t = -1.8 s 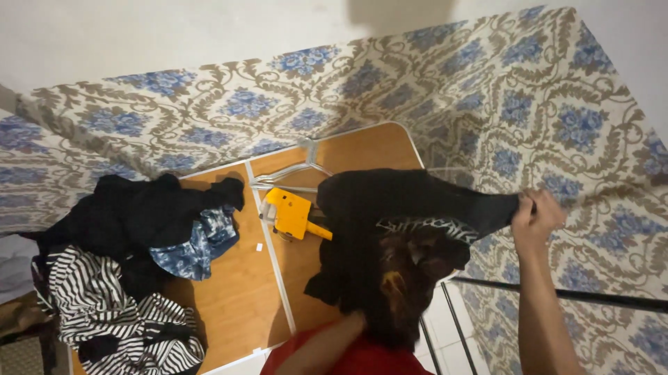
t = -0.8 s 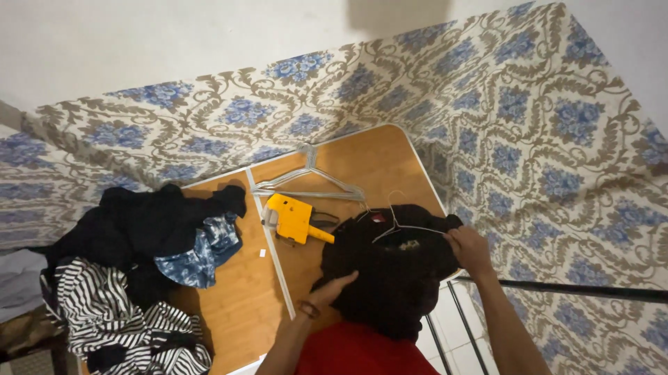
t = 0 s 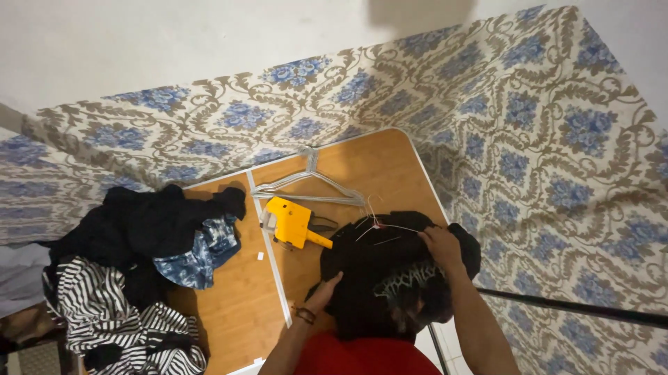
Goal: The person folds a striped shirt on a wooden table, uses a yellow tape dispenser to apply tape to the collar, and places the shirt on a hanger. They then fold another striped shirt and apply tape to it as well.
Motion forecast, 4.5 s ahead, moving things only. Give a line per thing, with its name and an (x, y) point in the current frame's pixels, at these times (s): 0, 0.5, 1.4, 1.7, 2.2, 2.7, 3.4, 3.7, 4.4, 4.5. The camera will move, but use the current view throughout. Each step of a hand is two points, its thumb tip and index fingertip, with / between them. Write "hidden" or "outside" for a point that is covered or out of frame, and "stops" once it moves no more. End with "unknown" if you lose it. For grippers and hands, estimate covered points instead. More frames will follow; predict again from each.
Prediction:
left hand: (340, 271)/(343, 278) (336, 272)/(324, 267) (337, 266)/(326, 251) (337, 263)/(324, 248) (340, 263)/(327, 246) (341, 263)/(328, 245) (340, 263)/(327, 247) (341, 263)/(332, 247) stops
right hand: (421, 233)/(427, 234) (411, 227)/(422, 224) (407, 224)/(414, 216) (404, 224)/(406, 207) (397, 226)/(401, 218) (398, 228)/(403, 224) (397, 225)/(405, 221) (405, 221)/(408, 222) (405, 227)/(408, 228) (406, 229)/(409, 230)

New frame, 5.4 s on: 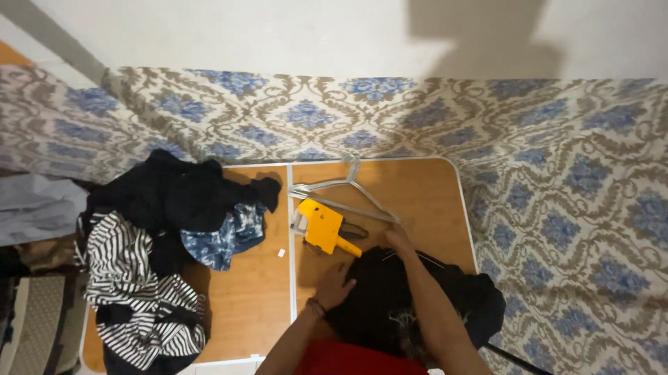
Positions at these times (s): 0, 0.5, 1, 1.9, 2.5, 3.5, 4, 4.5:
black printed T-shirt with wire hanger: (409, 307) outside stops
striped shirt with dark collar: (138, 295) (138, 295) (138, 300) (221, 271) (228, 271) (217, 263) (263, 263) (276, 283)
left hand: (352, 282)/(347, 261) (235, 270)/(234, 259) (171, 261)/(146, 243) (180, 237)/(191, 230) (162, 255)/(175, 253) (17, 265)/(52, 255) (183, 232)/(196, 228) (270, 260)/(267, 231)
right hand: (380, 228)/(384, 218) (345, 280)/(353, 260) (317, 304)/(318, 278) (226, 270)/(224, 238) (264, 233)/(267, 231) (301, 219)/(305, 211) (291, 238)/(294, 231) (282, 253)/(280, 243)

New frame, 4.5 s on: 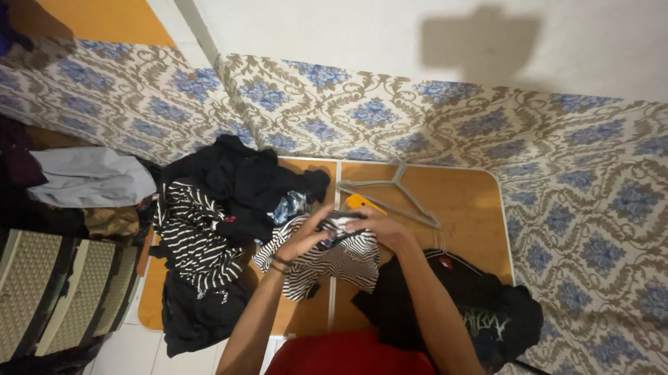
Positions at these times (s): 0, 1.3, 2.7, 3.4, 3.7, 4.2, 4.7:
striped shirt with dark collar: (329, 260) (334, 286) (347, 257) (337, 260) (357, 266) (336, 313) (328, 273)
left hand: (333, 234)/(331, 209) (289, 323)/(328, 257) (314, 202)/(311, 197) (317, 206)/(310, 207) (269, 268)/(280, 270) (262, 276)/(283, 248) (292, 218)/(291, 220)
right hand: (348, 228)/(343, 221) (384, 260)/(331, 231) (397, 202)/(399, 191) (401, 223)/(397, 213) (409, 244)/(404, 232) (422, 268)/(409, 253) (403, 212)/(410, 205)

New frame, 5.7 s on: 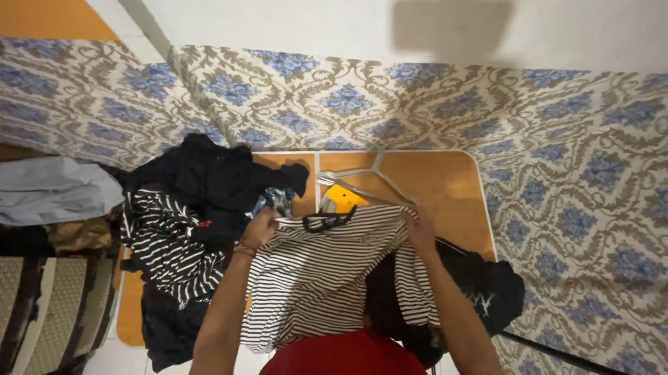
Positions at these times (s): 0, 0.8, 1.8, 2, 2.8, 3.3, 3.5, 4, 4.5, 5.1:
striped shirt with dark collar: (318, 276) (320, 286) (321, 284) (322, 284) (326, 280) (330, 293) stops
yellow label gun (tape dispenser): (343, 201) (343, 201) (348, 203) (350, 201) (354, 197) (354, 193) (357, 199) (371, 247) hidden hidden
left hand: (277, 221)/(279, 216) (299, 253)/(301, 242) (325, 261)/(333, 249) (329, 264)/(334, 255) (331, 269)/(334, 254) (325, 251)/(322, 239) (319, 239)/(319, 229) (305, 216)/(307, 199) (311, 220)/(317, 215) (311, 220)/(316, 219)
right hand: (406, 216)/(411, 212) (368, 256)/(371, 249) (363, 232)/(375, 212) (363, 231)/(376, 211) (356, 233)/(374, 213) (369, 238)/(371, 223) (370, 239)/(372, 223) (375, 246)/(372, 232) (387, 256)/(386, 229) (393, 256)/(388, 233)

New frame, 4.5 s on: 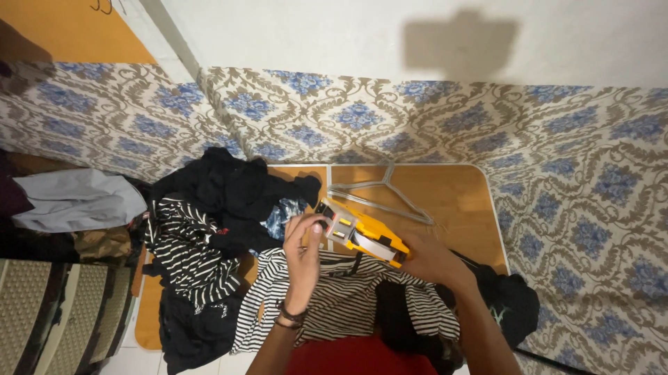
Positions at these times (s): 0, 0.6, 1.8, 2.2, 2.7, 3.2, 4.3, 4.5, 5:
left hand: (320, 225)/(325, 221) (319, 226)/(324, 225) (313, 229)/(316, 225) (310, 230)/(316, 227) (308, 231)/(314, 228) (303, 231)/(312, 228) stops

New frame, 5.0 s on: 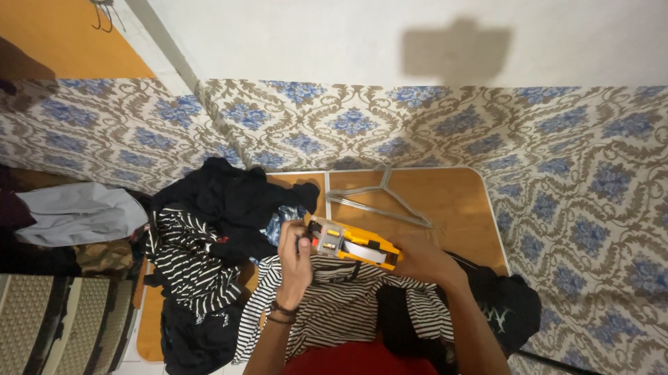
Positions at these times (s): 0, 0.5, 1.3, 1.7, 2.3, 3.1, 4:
left hand: (303, 237)/(307, 235) (300, 233)/(306, 233) (303, 237)/(306, 241) (309, 234)/(312, 235) (314, 236)/(317, 230) (292, 243)/(289, 221) (312, 234)/(330, 230)
right hand: (387, 266)/(384, 244) (385, 264)/(385, 247) (386, 266)/(382, 245) (389, 263)/(385, 242) (390, 263)/(386, 243) (379, 271)/(378, 256) (375, 276)/(377, 265)

